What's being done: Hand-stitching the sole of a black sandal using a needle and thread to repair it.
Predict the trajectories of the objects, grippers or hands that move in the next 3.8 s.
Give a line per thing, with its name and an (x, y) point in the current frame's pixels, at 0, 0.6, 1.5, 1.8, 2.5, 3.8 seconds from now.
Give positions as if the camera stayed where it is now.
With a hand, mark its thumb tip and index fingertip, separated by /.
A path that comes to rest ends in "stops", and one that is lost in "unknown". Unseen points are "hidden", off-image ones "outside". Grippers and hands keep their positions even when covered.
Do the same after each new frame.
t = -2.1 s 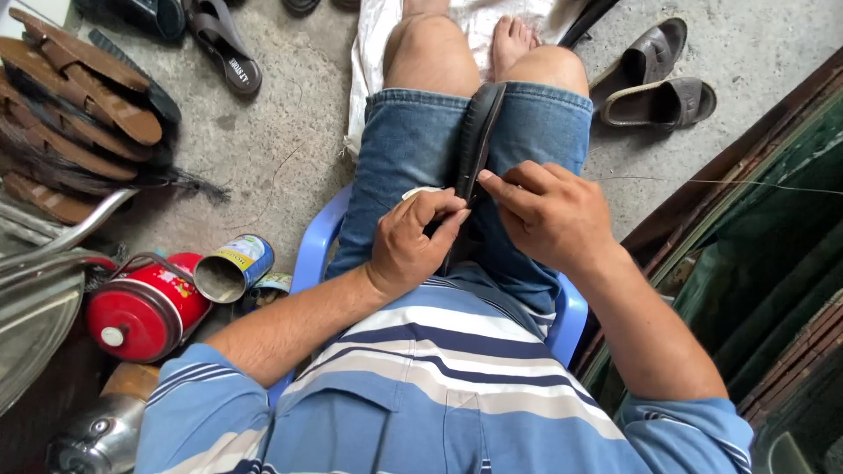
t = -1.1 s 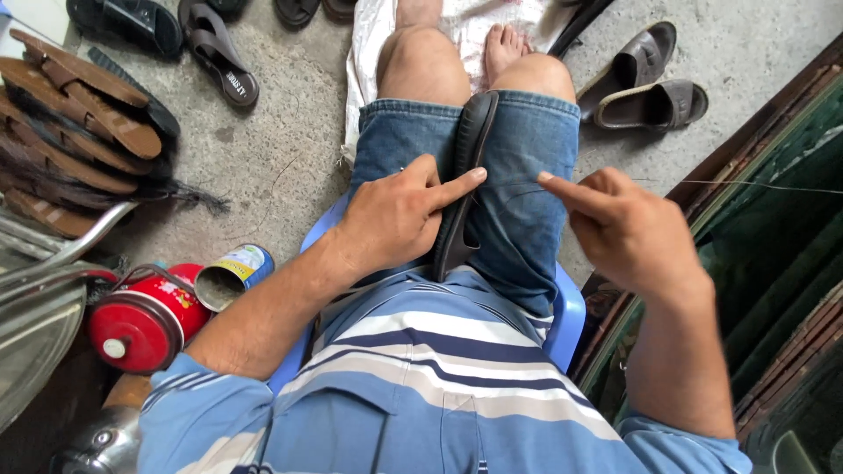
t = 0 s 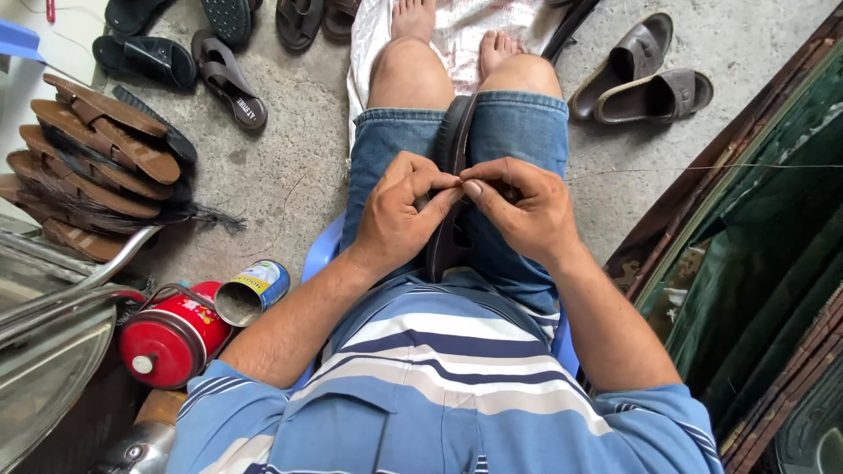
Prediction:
stitching awl needle: (508, 192) (510, 183) (503, 180) (520, 171) (504, 175) (489, 181)
right hand: (471, 174)/(464, 167) (476, 178)/(471, 150) (467, 177)/(467, 174) (485, 161)/(486, 164) (468, 166)/(464, 153) (485, 172)/(495, 190)

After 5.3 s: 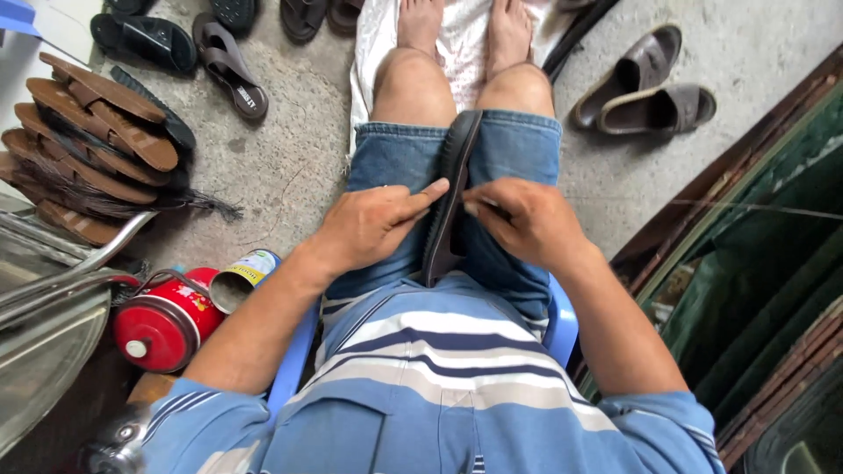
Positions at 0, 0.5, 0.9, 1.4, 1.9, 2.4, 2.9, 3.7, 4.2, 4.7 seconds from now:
stitching awl needle: (479, 203) (464, 193) (464, 194) (459, 188) (456, 190) (459, 191) (506, 188) (472, 199) (487, 194) (503, 188)
thin dark stitching thread: (458, 200) hidden hidden hidden (422, 202) (447, 199) (490, 197) (461, 203) (478, 196) (433, 202)
left hand: (421, 213)/(444, 190) (430, 212)/(431, 180) (446, 223)/(448, 200) (451, 222)/(454, 195) (399, 223)/(407, 220) (444, 210)/(448, 185) (474, 214)/(475, 175) (447, 213)/(454, 209) (415, 218)/(419, 194) (396, 236)/(401, 197)
right hand: (470, 201)/(464, 186) (496, 203)/(463, 188) (498, 204)/(463, 190) (480, 189)/(459, 183) (478, 200)/(464, 192) (474, 203)/(461, 187) (540, 209)/(503, 176) (469, 207)/(478, 202) (725, 139)/(688, 157) (481, 181)/(476, 174)

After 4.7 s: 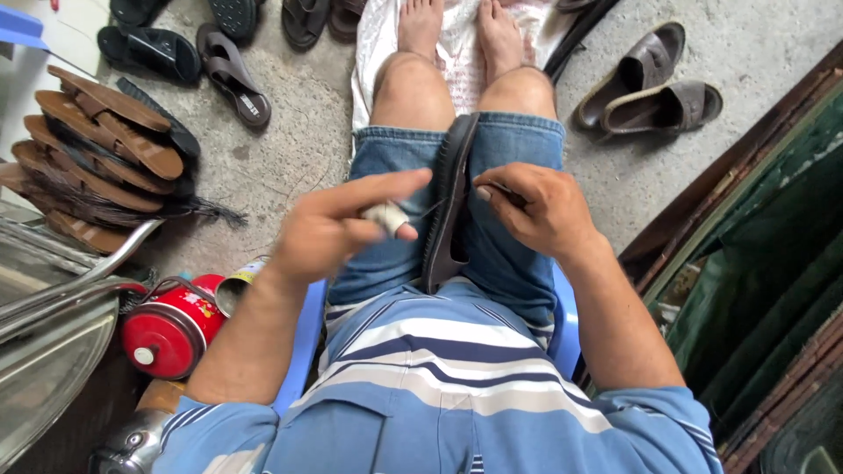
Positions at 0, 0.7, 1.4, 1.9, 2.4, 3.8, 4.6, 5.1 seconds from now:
black sandal: (449, 201) (449, 201) (450, 187) (453, 184) (441, 196) (447, 204) stops
stitching awl needle: (501, 194) (469, 190) (462, 191) (460, 189) (449, 189) (524, 185) (471, 203) (473, 202)
thin dark stitching thread: (429, 209) hidden hidden hidden (435, 214) (474, 196) (458, 211) (477, 210)
left hand: (393, 245)/(397, 206) (315, 148)/(312, 144) (451, 221)/(451, 195) (450, 227)/(449, 198) (420, 216)/(429, 208) (464, 205)/(470, 182) (448, 227)/(452, 216) (429, 228)/(440, 202)
right hand: (479, 187)/(473, 181) (495, 201)/(469, 185) (498, 203)/(461, 185) (480, 198)/(464, 189) (476, 201)/(452, 189) (485, 189)/(485, 183) (467, 213)/(477, 204) (803, 159)/(797, 152)

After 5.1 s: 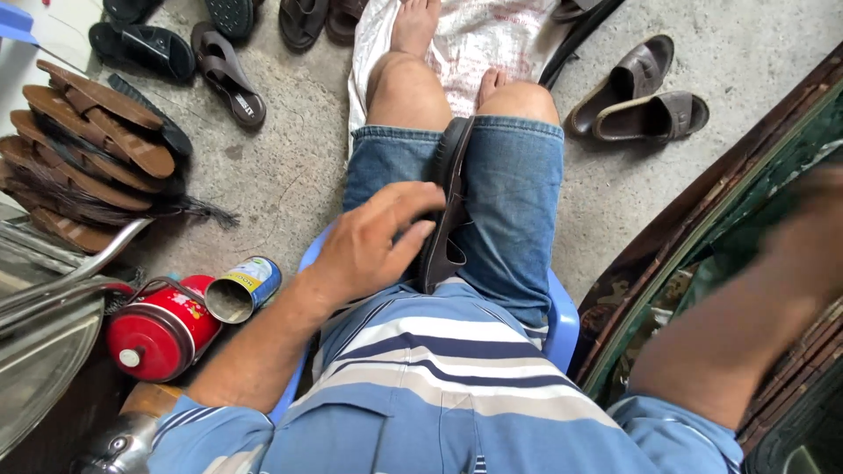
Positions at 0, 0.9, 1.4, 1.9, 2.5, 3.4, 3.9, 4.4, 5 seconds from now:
stitching awl needle: (473, 201) (478, 200) (463, 187) (457, 185) (450, 185) (465, 192) (461, 187) (457, 184) (444, 180)
thin dark stitching thread: (472, 211) (457, 199) hidden hidden hidden hidden (432, 203) (442, 205) (420, 180)
left hand: (429, 226)/(442, 199) (420, 208)/(444, 183) (343, 159)/(348, 138) (444, 218)/(443, 193) (434, 215)/(439, 194) (416, 210)/(468, 172) (430, 210)/(424, 175) (440, 211)/(436, 200) (416, 186)/(395, 174)
right hand: (788, 166)/(782, 159) (477, 189)/(465, 183) (493, 198)/(469, 181) (494, 198)/(454, 181) (470, 196)/(451, 183) (491, 208)/(461, 184) (494, 197)/(459, 181) (487, 199)/(454, 179) (462, 189)/(455, 185)

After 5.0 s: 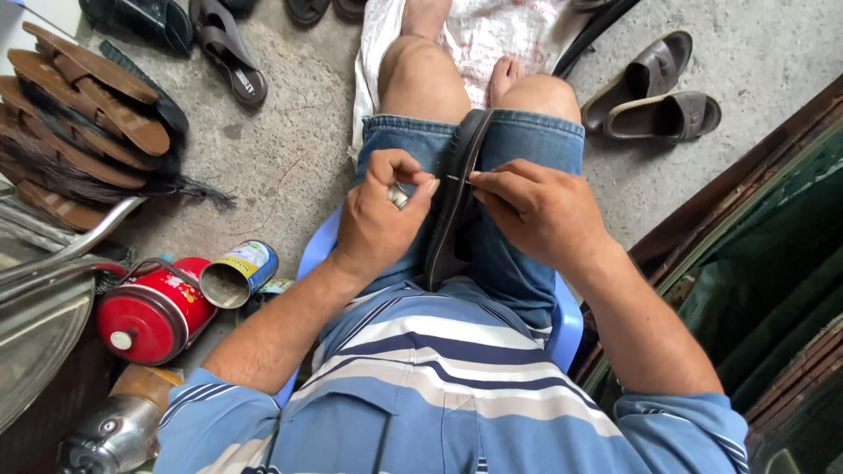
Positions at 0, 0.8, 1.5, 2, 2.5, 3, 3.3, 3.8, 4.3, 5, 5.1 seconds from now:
black sandal: (456, 198) (462, 202) (467, 198) (460, 201) (460, 201) (460, 201) (460, 201) (463, 196) (461, 176) (458, 201) (458, 201)
stitching awl needle: (465, 180) (536, 177) (483, 203) (494, 195) (505, 187) (519, 184) (481, 178) (477, 179) (470, 168) stops
thin dark stitching thread: (439, 179) (506, 196) (473, 214) (524, 183) (482, 187) hidden hidden hidden hidden (440, 177) (447, 175)
left hand: (434, 184)/(413, 171) (465, 203)/(483, 161) (465, 217)/(468, 210) (430, 205)/(439, 182) (445, 209)/(447, 162) (345, 138)/(357, 163) (430, 184)/(436, 156) (462, 210)/(461, 183) (462, 210)/(465, 179) (439, 186)/(442, 162) (446, 187)/(449, 157)
right hand: (484, 190)/(477, 187) (569, 204)/(535, 166) (479, 210)/(485, 200) (583, 175)/(571, 142) (498, 186)/(491, 174) (511, 196)/(494, 159) (516, 189)/(483, 171) (515, 195)/(476, 172) (494, 182)/(473, 170) (496, 193)/(476, 174) (494, 192)/(474, 172)

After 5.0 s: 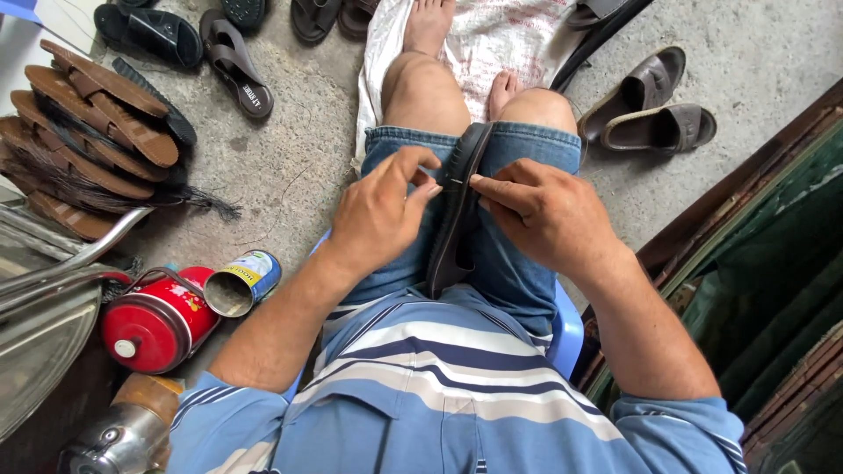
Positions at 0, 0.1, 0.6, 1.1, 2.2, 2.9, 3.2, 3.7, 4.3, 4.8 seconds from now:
stitching awl needle: (468, 184) (469, 183) (531, 186) (539, 193) (530, 189) (519, 199) (492, 210) (505, 206) (521, 202) (507, 191)
thin dark stitching thread: (440, 186) (446, 183) (508, 203) (488, 197) (487, 190) (474, 186) (475, 210) (488, 199) (481, 196) (473, 188)
left hand: (438, 194)/(441, 171) (445, 195)/(448, 167) (481, 205)/(490, 163) (479, 190)/(485, 178) (480, 189)/(484, 179) (462, 186)/(464, 180) (466, 214)/(470, 208) (435, 209)/(444, 186) (417, 214)/(430, 216) (429, 197)/(451, 173)
right hand: (494, 201)/(474, 183) (492, 200)/(473, 180) (563, 204)/(533, 174) (498, 201)/(499, 158) (494, 186)/(496, 185) (486, 203)/(489, 211) (485, 214)/(489, 205) (588, 200)/(590, 166) (491, 205)/(487, 196) (494, 181)/(479, 170)

